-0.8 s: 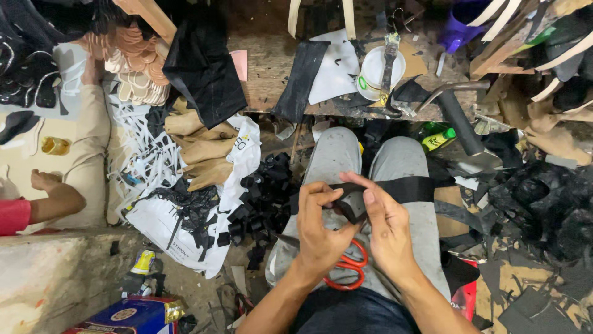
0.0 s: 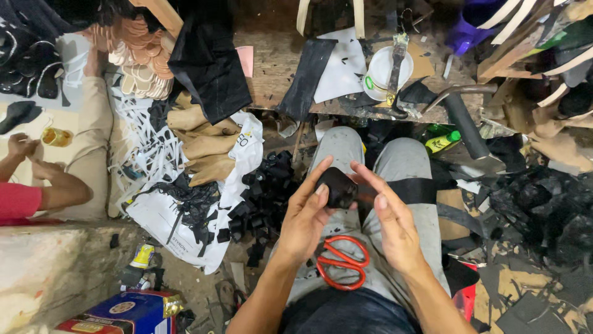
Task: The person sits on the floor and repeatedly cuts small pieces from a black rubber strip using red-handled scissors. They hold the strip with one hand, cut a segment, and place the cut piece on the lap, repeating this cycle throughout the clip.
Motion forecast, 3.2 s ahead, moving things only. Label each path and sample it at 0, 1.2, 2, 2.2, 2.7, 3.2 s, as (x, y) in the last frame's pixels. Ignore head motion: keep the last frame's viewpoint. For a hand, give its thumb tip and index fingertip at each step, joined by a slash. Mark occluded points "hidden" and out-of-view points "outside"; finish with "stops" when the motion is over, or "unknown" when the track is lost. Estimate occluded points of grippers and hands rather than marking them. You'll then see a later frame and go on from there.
rolled black rubber strip: (337, 188) (350, 206) (358, 202) (356, 200) (363, 199) (368, 194)
left hand: (323, 188)/(332, 159) (360, 225)/(349, 184) (363, 225)/(354, 190) (367, 220)/(349, 187) (373, 219)/(358, 181) (379, 218)/(357, 180)
right hand: (380, 198)/(358, 171) (375, 190)/(357, 178) (378, 193)/(360, 181) (379, 194)/(356, 181) (388, 188)/(365, 177) (389, 185)/(369, 173)

